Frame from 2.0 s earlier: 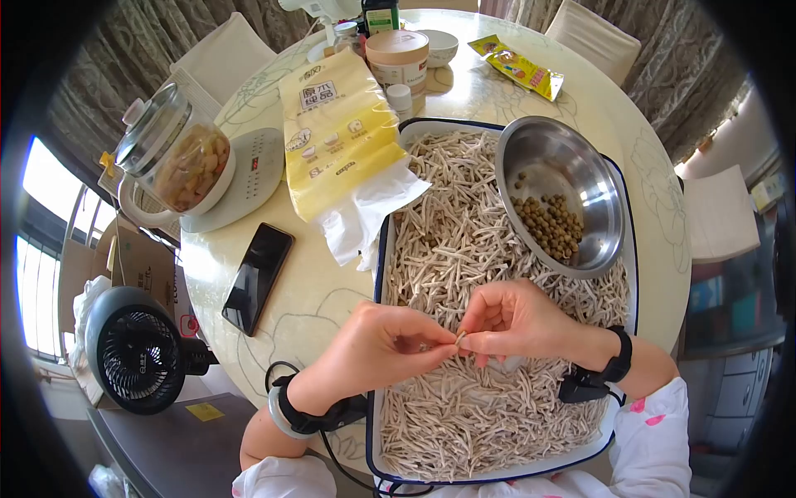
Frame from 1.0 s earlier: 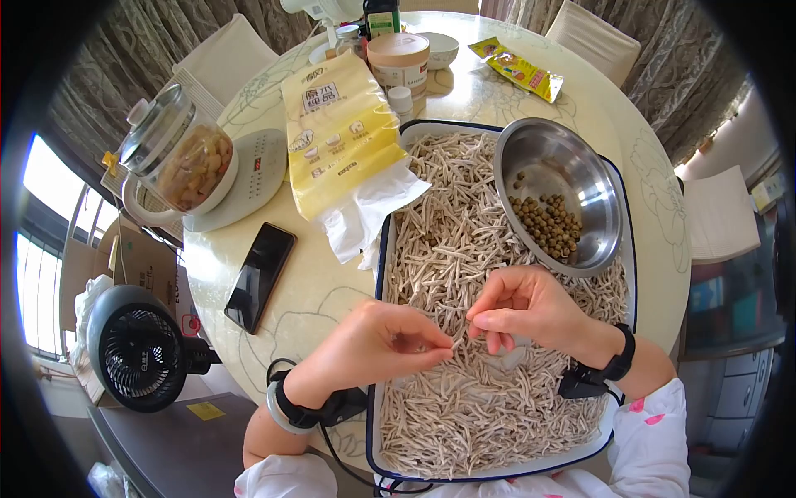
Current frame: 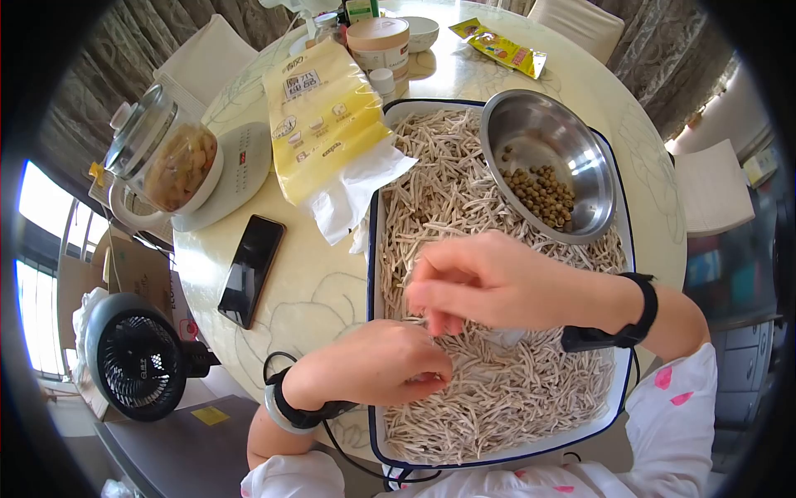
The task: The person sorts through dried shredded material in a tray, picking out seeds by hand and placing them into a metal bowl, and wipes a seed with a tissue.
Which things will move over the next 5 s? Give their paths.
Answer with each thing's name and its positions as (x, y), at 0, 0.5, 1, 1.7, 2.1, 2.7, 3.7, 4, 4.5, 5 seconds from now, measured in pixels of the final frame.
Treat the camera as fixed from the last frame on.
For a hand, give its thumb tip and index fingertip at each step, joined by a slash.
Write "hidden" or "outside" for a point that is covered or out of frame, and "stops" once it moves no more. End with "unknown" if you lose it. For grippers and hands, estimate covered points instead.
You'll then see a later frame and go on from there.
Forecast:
left hand: (435, 388)/(436, 380) (443, 347)/(457, 334) (427, 349)/(429, 338) (421, 368)/(424, 362) (431, 347)/(443, 330) (430, 347)/(449, 324) unknown
right hand: (422, 306)/(415, 307) (535, 337)/(518, 330) (515, 342)/(504, 333) (527, 344)/(513, 339) (519, 326)/(507, 316) (514, 323)/(510, 317) (512, 322)/(502, 316) (512, 329)/(503, 322) (511, 330)/(505, 323) (561, 210)/(560, 192)

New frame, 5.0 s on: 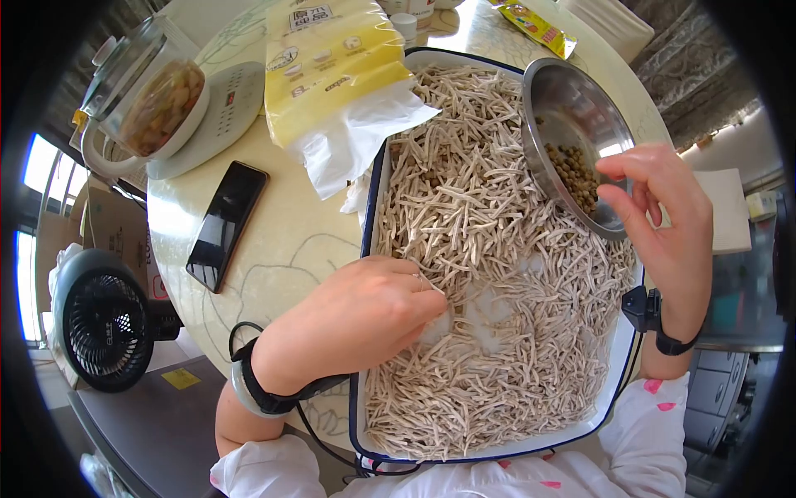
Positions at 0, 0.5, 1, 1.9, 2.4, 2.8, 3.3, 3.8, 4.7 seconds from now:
round brown seed: hidden hidden hidden hidden hidden (464, 290) (607, 243) hidden hidden
left hand: (424, 323)/(433, 314) (422, 325)/(427, 314) (421, 327)/(433, 311) (432, 322)/(433, 303) (434, 328)/(446, 308) (441, 303)/(451, 287) (405, 302)/(407, 287) (391, 319)/(393, 308) (391, 318)/(397, 309)
right hand: (605, 199)/(610, 178) (497, 334)/(490, 327) (489, 339)/(487, 328) (491, 326)/(483, 318) (482, 327)/(474, 311) (470, 301)/(473, 286) (593, 253)/(617, 236) (624, 215)/(629, 173) (470, 326)/(457, 315)

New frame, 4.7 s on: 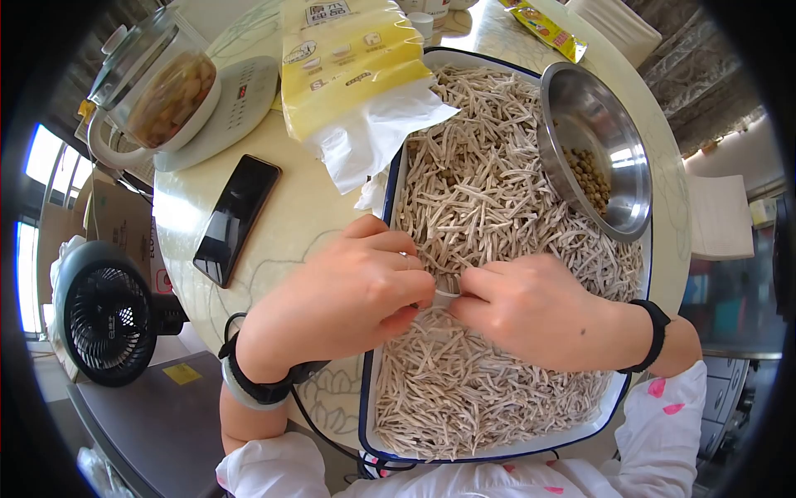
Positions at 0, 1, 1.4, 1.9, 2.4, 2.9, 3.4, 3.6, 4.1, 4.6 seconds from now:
small bunch of brown seeds: hidden hidden (427, 305) (430, 303) (446, 299) (462, 294) (429, 249) (441, 259) (449, 274) (453, 279)
left hand: (406, 316)/(413, 306) (424, 325)/(435, 312) (430, 323)/(441, 308) (432, 324)/(432, 304) (434, 267)/(451, 253) (453, 258)/(482, 280) (416, 216)/(455, 237) (429, 226)/(464, 248) (444, 239)/(491, 264) (436, 225)/(495, 269)
right hand: (485, 324)/(472, 314) (528, 318)/(525, 311) (496, 318)/(486, 307) (493, 307)/(491, 297) (495, 302)/(498, 290) (501, 292)/(494, 276) (508, 332)/(508, 326) (504, 333)/(507, 323) (511, 327)/(515, 320) (529, 290)/(521, 272)

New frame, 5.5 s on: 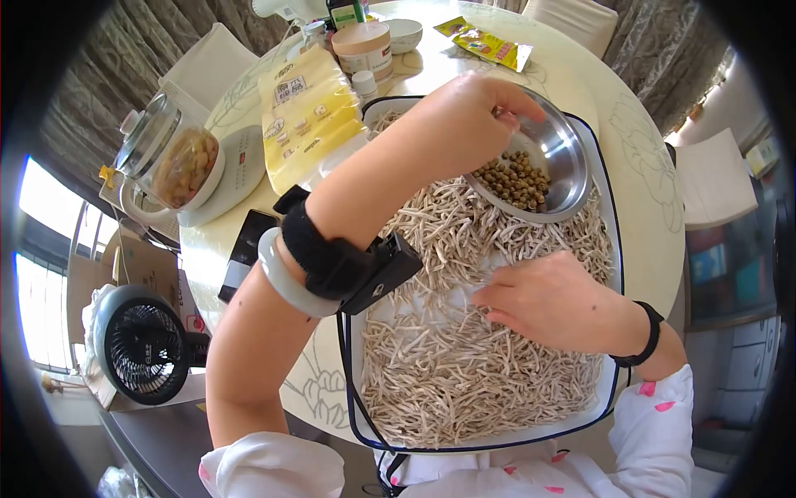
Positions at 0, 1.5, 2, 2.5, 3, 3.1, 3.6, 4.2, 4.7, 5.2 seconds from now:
left hand: (517, 123)/(534, 119) (385, 300)/(395, 287) (392, 298)/(390, 284) (385, 295)/(390, 287) (382, 278)/(393, 253) (395, 258)/(412, 234) (473, 192)/(507, 154) (405, 332)/(440, 314) (413, 321)/(431, 307) (392, 314)/(403, 301)
right hand: (502, 315)/(497, 305) (570, 214)/(563, 192) (562, 254)/(556, 228) (547, 280)/(542, 253) (549, 270)/(542, 241) (555, 265)/(549, 235) (578, 269)/(575, 239) (571, 272)/(567, 239) (564, 280)/(559, 247) (555, 284)/(548, 251)

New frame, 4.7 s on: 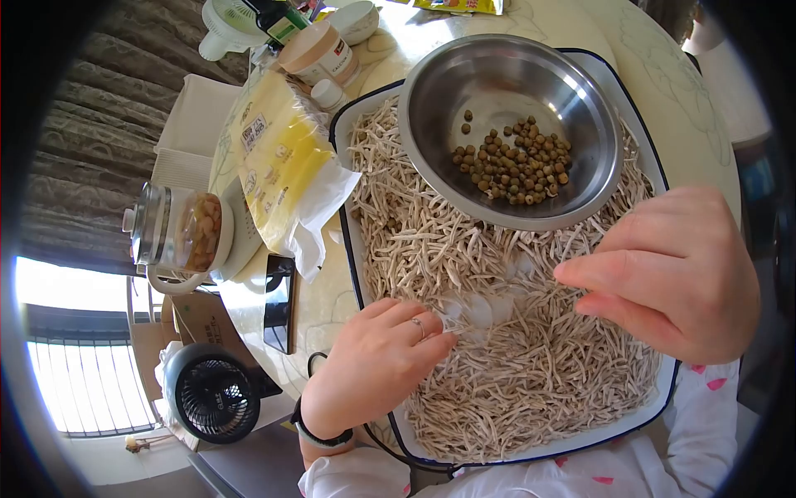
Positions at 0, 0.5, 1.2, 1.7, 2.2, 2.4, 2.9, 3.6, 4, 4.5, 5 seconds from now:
left hand: (433, 356)/(449, 340) (411, 350)/(419, 337) (403, 354)/(413, 344) (391, 350)/(393, 344) (402, 357)/(415, 347) (412, 351)/(418, 341) (416, 344)/(410, 331) (370, 323)/(363, 311) (465, 175)/(455, 157) (438, 319)/(461, 272) (389, 355)/(407, 345)
right hand: (594, 310)/(582, 275) (583, 314)/(568, 277) (584, 315)/(567, 278) (582, 320)/(569, 279) (580, 317)/(565, 276) (583, 315)/(569, 275) (585, 320)/(573, 274) (595, 295)/(585, 253) (609, 301)/(598, 253) (624, 322)/(617, 273) (598, 334)/(588, 288)

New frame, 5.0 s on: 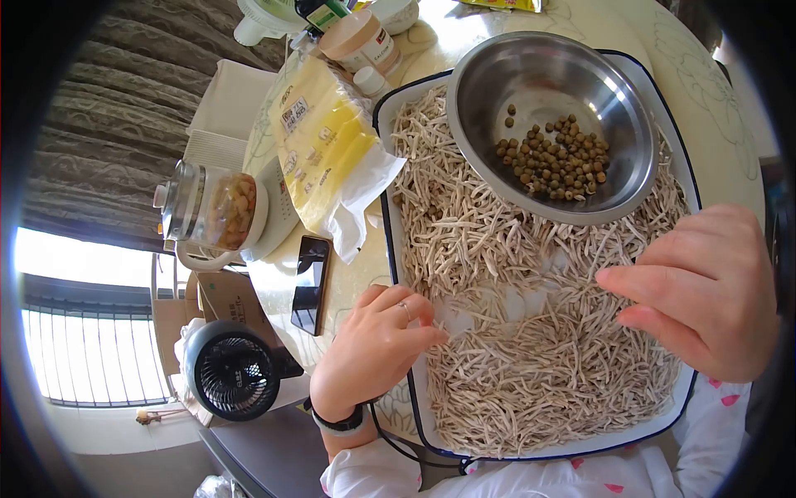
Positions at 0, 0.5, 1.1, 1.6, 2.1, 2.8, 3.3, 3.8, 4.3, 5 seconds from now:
left hand: (421, 341)/(440, 332) (427, 348)/(437, 338) (410, 332)/(428, 313) (403, 333)/(421, 310) (430, 340)/(461, 316) (436, 346)/(470, 320) (443, 354)/(480, 334) (441, 341)/(471, 319) (434, 345)/(456, 323) (431, 343)/(451, 323)
right hand: (629, 330)/(624, 282) (623, 378)/(596, 368) (623, 392)/(583, 412) (598, 481)/(543, 479) (624, 404)/(589, 396) (579, 306)/(563, 293) (595, 316)/(569, 309) (576, 291)/(557, 283) (539, 293)/(522, 284) (547, 328)/(536, 314)

